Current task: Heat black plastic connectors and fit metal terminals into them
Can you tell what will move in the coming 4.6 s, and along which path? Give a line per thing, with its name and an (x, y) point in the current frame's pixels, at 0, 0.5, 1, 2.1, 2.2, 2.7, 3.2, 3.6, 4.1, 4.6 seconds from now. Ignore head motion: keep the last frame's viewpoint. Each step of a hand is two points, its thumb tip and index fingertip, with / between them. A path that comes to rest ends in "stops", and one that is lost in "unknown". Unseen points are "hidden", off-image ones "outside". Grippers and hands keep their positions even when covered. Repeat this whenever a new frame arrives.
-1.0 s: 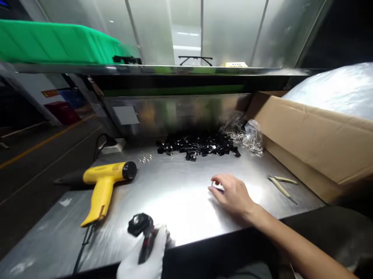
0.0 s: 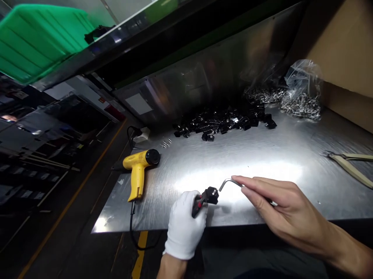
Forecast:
red and black pliers: (199, 203) (204, 200) (204, 200) (196, 199) (196, 198) (194, 195) stops
black plastic connector: (212, 195) (218, 197) (218, 197) (206, 186) (206, 185) (203, 180) (200, 178) (203, 181) (206, 189) (205, 191)
bent metal rod tool: (231, 180) (234, 186) (238, 186) (225, 183) (226, 182) (221, 179) (217, 176) (220, 178) (224, 185) (225, 186)
small metal terminal: hidden hidden hidden (212, 184) (212, 182) (208, 178) (205, 173) (208, 177) (215, 186) (218, 187)
left hand: (200, 202)/(203, 201) (209, 200)/(201, 199) (211, 201)/(201, 198) (203, 196)/(200, 204) (203, 195)/(200, 203) (201, 191)/(197, 200) (198, 190)/(197, 197) (199, 191)/(196, 194) (199, 196)/(193, 195) (199, 195)/(192, 193)
right hand: (246, 195)/(230, 178) (250, 201)/(235, 184) (248, 199)/(236, 185) (231, 198)/(221, 186) (230, 197)/(221, 185) (224, 194)/(217, 181) (218, 191)/(209, 178) (223, 191)/(215, 180) (231, 195)/(219, 189) (232, 191)/(220, 194)

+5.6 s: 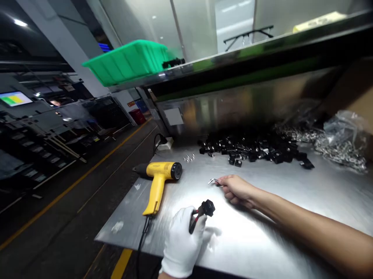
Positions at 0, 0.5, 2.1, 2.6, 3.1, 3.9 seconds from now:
red and black pliers: (195, 219) (199, 217) hidden (232, 180) (227, 165) (225, 164)
bent metal rod tool: (216, 181) (192, 159) hidden (278, 211) (277, 214) (278, 216)
right hand: (215, 180)/(215, 184) (192, 163)/(194, 159) unknown

